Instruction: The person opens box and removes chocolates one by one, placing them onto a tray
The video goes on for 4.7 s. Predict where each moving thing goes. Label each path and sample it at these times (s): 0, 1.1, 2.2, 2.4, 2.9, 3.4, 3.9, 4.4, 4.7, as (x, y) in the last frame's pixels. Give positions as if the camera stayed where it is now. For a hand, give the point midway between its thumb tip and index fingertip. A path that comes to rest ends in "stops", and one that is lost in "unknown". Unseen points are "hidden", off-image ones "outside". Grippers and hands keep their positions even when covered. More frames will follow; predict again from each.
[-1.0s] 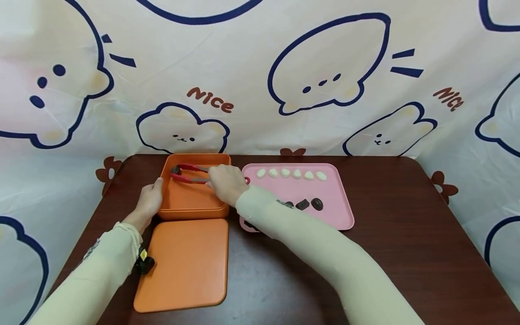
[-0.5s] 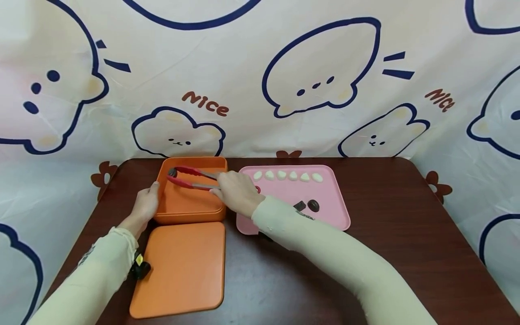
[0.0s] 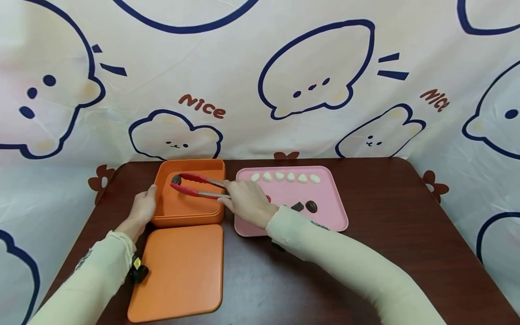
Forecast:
red-tipped metal tongs: (208, 188) (235, 192) (275, 200) (283, 202) (303, 209) (319, 211) (340, 213) (353, 219) (358, 221)
oval dark chocolate: (176, 180) (202, 181) (241, 185) (249, 186) (269, 191) (284, 193) (304, 192) (319, 196) (324, 199)
right hand: (216, 195) (245, 207) (284, 213) (293, 215) (314, 218) (331, 220) (346, 224) (360, 230) (365, 232)

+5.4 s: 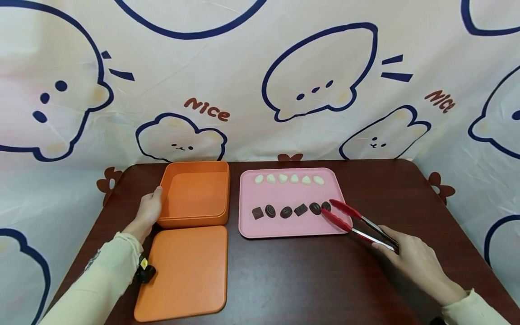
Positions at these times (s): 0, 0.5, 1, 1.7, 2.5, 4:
red-tipped metal tongs: (361, 225) (365, 221) (366, 213) (372, 208) (376, 205) (373, 211)
right hand: (369, 237) (373, 233) (371, 224) (376, 220) (379, 219) (374, 223)

